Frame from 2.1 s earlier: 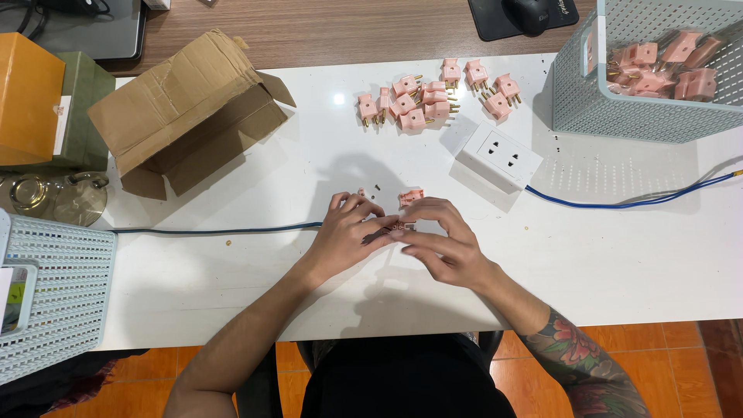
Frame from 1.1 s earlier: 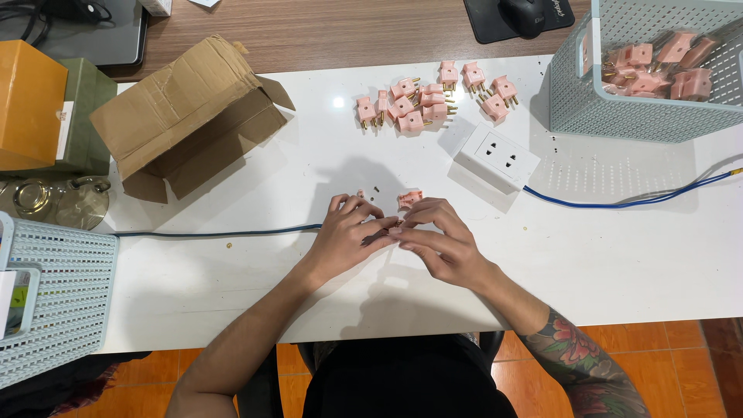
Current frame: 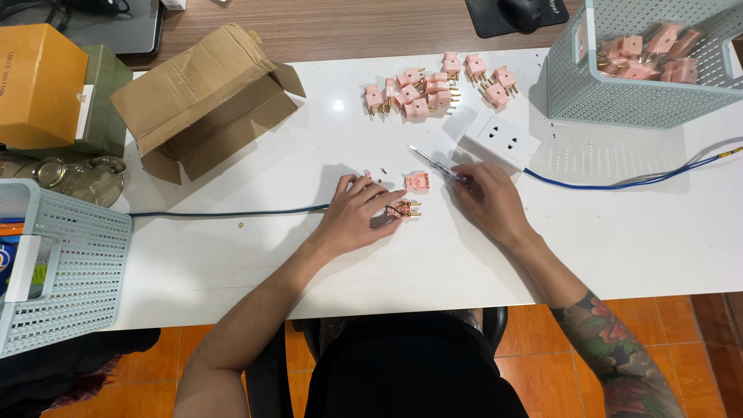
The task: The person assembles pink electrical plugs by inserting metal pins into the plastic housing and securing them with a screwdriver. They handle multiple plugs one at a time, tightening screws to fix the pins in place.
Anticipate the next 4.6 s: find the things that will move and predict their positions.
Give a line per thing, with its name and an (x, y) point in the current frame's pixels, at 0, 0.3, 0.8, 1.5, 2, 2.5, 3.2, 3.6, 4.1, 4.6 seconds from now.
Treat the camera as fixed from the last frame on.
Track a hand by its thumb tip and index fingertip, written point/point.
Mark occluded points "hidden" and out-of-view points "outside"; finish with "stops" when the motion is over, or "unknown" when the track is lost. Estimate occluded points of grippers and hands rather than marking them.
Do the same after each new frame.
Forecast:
dark power cable: (241, 214) (246, 216) (247, 209) (271, 204) (269, 207) (253, 217) (240, 227) stops
left hand: (401, 220)/(404, 195) (400, 225)/(405, 199) (394, 210)/(394, 194) (393, 211)/(396, 199) (394, 213)/(396, 198) (401, 217)/(402, 199) (400, 219)/(399, 203) (401, 219)/(399, 201) (398, 213)/(397, 199) (409, 204)/(403, 191)
right hand: (458, 185)/(457, 170) (439, 190)/(439, 171) (402, 218)/(406, 194) (409, 203)/(410, 198) (403, 214)/(402, 207) (410, 214)/(412, 207) (408, 218)/(409, 208) (405, 218)/(409, 200) stops

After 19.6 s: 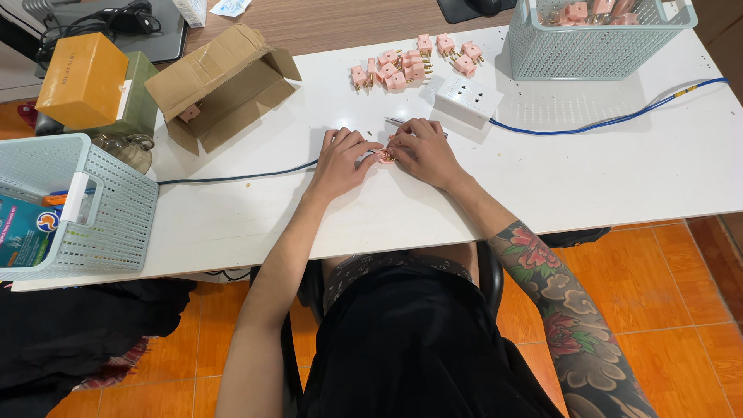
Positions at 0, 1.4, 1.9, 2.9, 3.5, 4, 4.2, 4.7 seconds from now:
left hand: (380, 154)/(379, 149) (336, 105)/(343, 90) (363, 143)/(374, 135) (384, 151)/(382, 146) (355, 117)/(357, 104) (348, 118)/(354, 107) (338, 111)/(346, 103) (379, 121)/(378, 116)
right hand: (389, 152)/(394, 149) (385, 156)/(389, 146) (405, 150)/(406, 147) (402, 149)/(406, 146) (400, 136)/(403, 133) (370, 124)/(374, 120) (382, 120)/(380, 118) (399, 124)/(403, 120)

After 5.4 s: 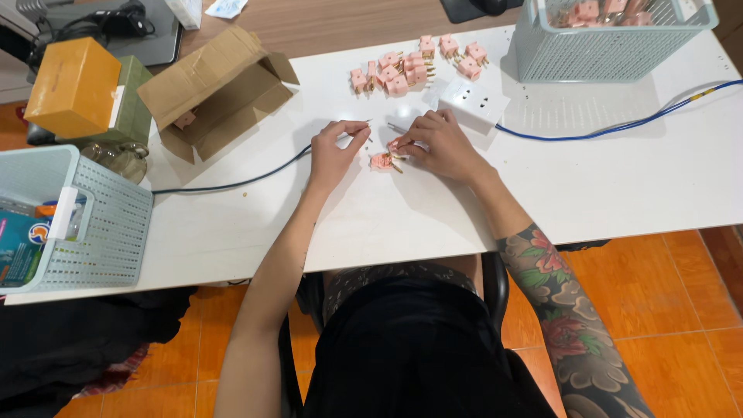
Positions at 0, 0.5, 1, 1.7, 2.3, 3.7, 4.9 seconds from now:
left hand: (369, 132)/(366, 129) (382, 154)/(382, 147) (382, 151)/(381, 147) (385, 151)/(382, 146) (387, 153)/(380, 153) (387, 173)/(384, 152) (387, 171)/(386, 156)
right hand: (397, 152)/(403, 148) (400, 161)/(406, 155) (394, 153)/(401, 152) (388, 150)/(391, 148) (391, 146)/(396, 141) (389, 159)/(391, 156) (392, 157)/(394, 155)

